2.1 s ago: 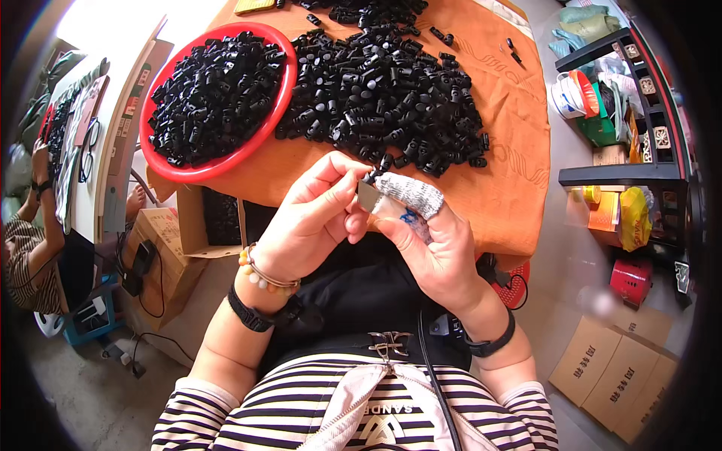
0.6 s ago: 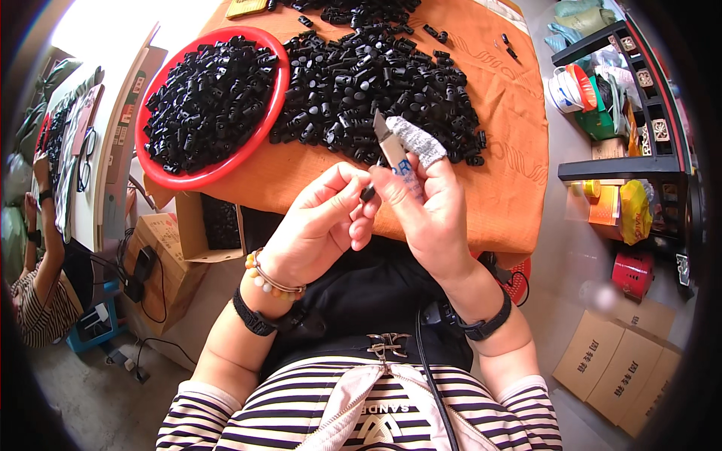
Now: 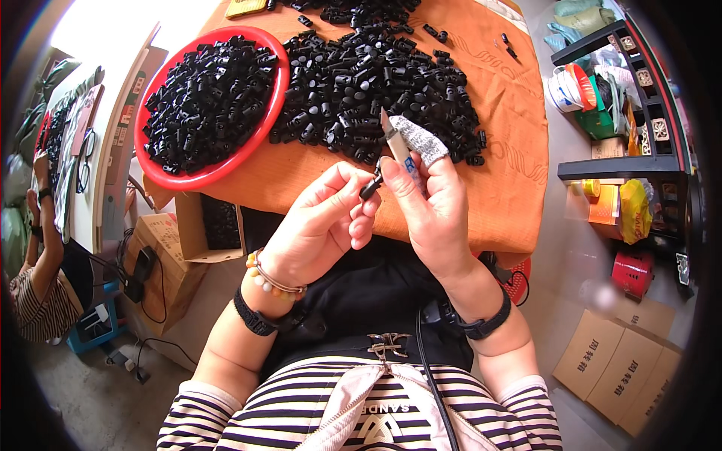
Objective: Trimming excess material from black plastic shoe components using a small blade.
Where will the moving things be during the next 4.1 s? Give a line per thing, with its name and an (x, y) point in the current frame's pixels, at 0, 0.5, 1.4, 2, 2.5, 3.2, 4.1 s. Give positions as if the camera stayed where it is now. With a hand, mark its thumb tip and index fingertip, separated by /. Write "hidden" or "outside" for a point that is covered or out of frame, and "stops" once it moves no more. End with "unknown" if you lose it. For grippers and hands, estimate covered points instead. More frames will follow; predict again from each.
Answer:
small blade with taped handle: (398, 149) (388, 156) (388, 200) (384, 204) (384, 205) (398, 155) (422, 158)
black plastic shoe component: (371, 187) (368, 194) (361, 170) (362, 176) (360, 178) (370, 190) hidden
left hand: (350, 181)/(367, 182) (351, 180)/(368, 181) (337, 168)/(361, 157) (341, 178)/(360, 163) (339, 181)/(358, 166) (349, 184)/(370, 181) (237, 135)/(255, 117)
right hand: (385, 166)/(394, 129) (379, 171)/(387, 135) (384, 209)/(385, 176) (380, 217)/(381, 185) (382, 215)/(380, 184) (386, 170)/(394, 134) (423, 176)/(414, 158)

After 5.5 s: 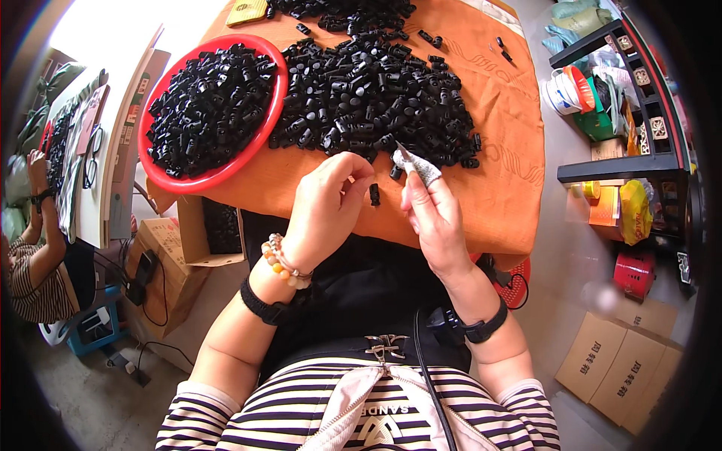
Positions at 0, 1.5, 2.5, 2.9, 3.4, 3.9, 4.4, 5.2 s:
small blade with taped handle: (408, 162) (388, 182) (394, 180) (378, 196) (374, 211) (375, 210) (379, 212) (377, 218)
black plastic shoe component: (375, 194) (373, 185) (352, 181) (351, 185) (353, 182) (353, 185) (354, 188) (356, 190)
left hand: (365, 179)/(367, 174) (367, 201)/(368, 182) (342, 179)/(357, 160) (342, 176)/(359, 161) (336, 184)/(353, 162) (339, 186)/(355, 165) (336, 185)/(356, 175) (337, 186)/(357, 173)
right hand: (413, 179)/(399, 164) (385, 195)/(394, 157) (385, 203)/(400, 156) (379, 206)/(377, 172) (371, 218)/(374, 179) (370, 218)/(374, 179) (375, 222)/(377, 186) (371, 231)/(375, 188)

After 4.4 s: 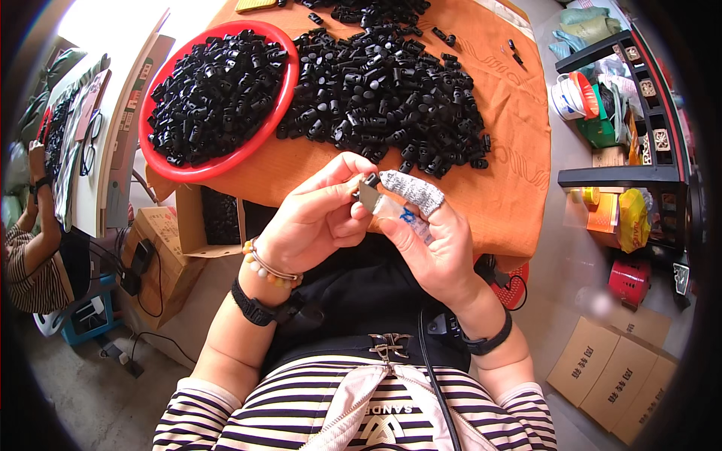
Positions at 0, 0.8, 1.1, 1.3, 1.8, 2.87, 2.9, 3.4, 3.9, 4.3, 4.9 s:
small blade with taped handle: (391, 210) (390, 215) (390, 215) (388, 215) (401, 188) (390, 209) (390, 209) (387, 209) (398, 202) (390, 162) (448, 165)
left hand: (348, 180)/(370, 170) (351, 181)/(371, 168) (350, 183)/(370, 170) (349, 183)/(368, 170) (353, 184)/(374, 174) (352, 180)/(370, 165) (353, 181)/(371, 165) (353, 184)/(369, 166) (353, 182)/(372, 172) (357, 181)/(374, 177) (165, 109)/(177, 82)
right hand: (387, 219)/(390, 183) (384, 228)/(388, 184) (385, 228)/(390, 183) (386, 225)/(387, 184) (409, 205)/(406, 163) (384, 220)/(393, 176) (384, 219)/(392, 177) (384, 219)/(388, 180) (394, 214)/(394, 177) (376, 184)/(390, 137) (435, 180)/(439, 150)

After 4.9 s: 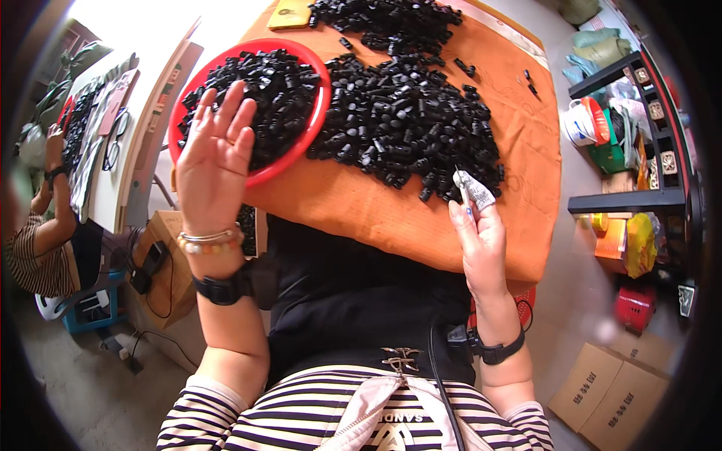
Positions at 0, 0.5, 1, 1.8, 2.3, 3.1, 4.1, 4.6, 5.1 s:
small blade with taped handle: (465, 194) (458, 180) (456, 178) (447, 193) (439, 199) (417, 231) stops
black plastic shoe component: hidden hidden (441, 181) (405, 211) (410, 215) (400, 199) (400, 207) stops
left hand: (204, 118)/(215, 93) (373, 190)/(383, 180) (401, 207)/(407, 198) (394, 210)/(410, 189) (398, 205)/(411, 200) (383, 199)/(404, 185) (386, 210)/(409, 192) (383, 204)/(409, 198) (386, 210)/(406, 189)
right hand: (452, 207)/(457, 179) (446, 188)/(474, 151) (439, 189)/(463, 147) (432, 206)/(442, 165) (419, 213)/(427, 173) (412, 241)/(415, 208) (410, 249)/(414, 214) stops

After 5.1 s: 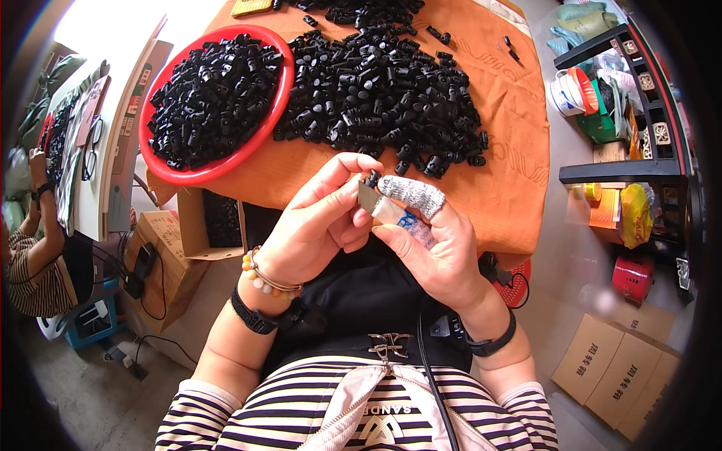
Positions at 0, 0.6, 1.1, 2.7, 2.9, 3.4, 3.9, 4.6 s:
small blade with taped handle: (391, 211) (391, 212) (389, 211) (416, 168) (428, 171) (421, 166) (408, 169) (414, 172)
black plastic shoe component: (371, 180) (370, 181) (368, 180) (298, 139) (184, 98) hidden hidden hidden
left hand: (354, 185)/(376, 162) (354, 186)/(376, 163) (349, 178)/(374, 167) (288, 145)/(303, 121) (170, 115)/(184, 90) (283, 142)/(301, 124) (358, 183)/(366, 185) (372, 194)/(377, 194)
right hand: (387, 227)/(386, 184) (386, 227)/(385, 188) (385, 227)/(385, 185) (405, 183)/(411, 143) (416, 184)/(421, 150) (401, 182)/(428, 138) (407, 178)/(416, 142) (414, 185)/(435, 138)

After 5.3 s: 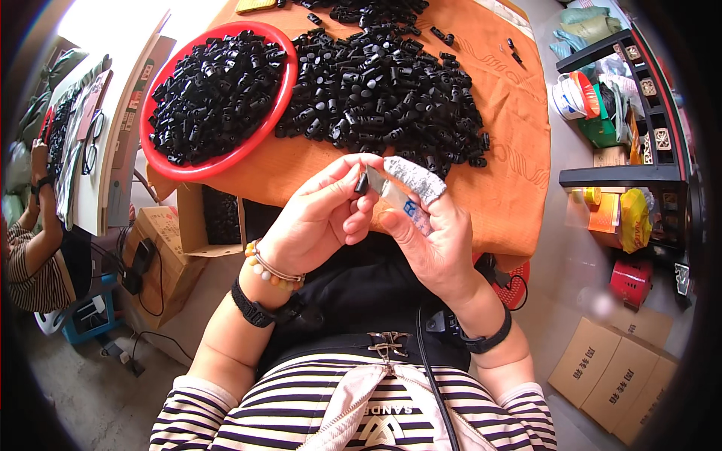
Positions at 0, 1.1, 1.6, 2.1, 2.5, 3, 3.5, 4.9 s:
small blade with taped handle: (396, 198) (387, 213) stops
right hand: (387, 212)/(395, 163) (379, 223)/(386, 185) (378, 228)/(383, 189) stops

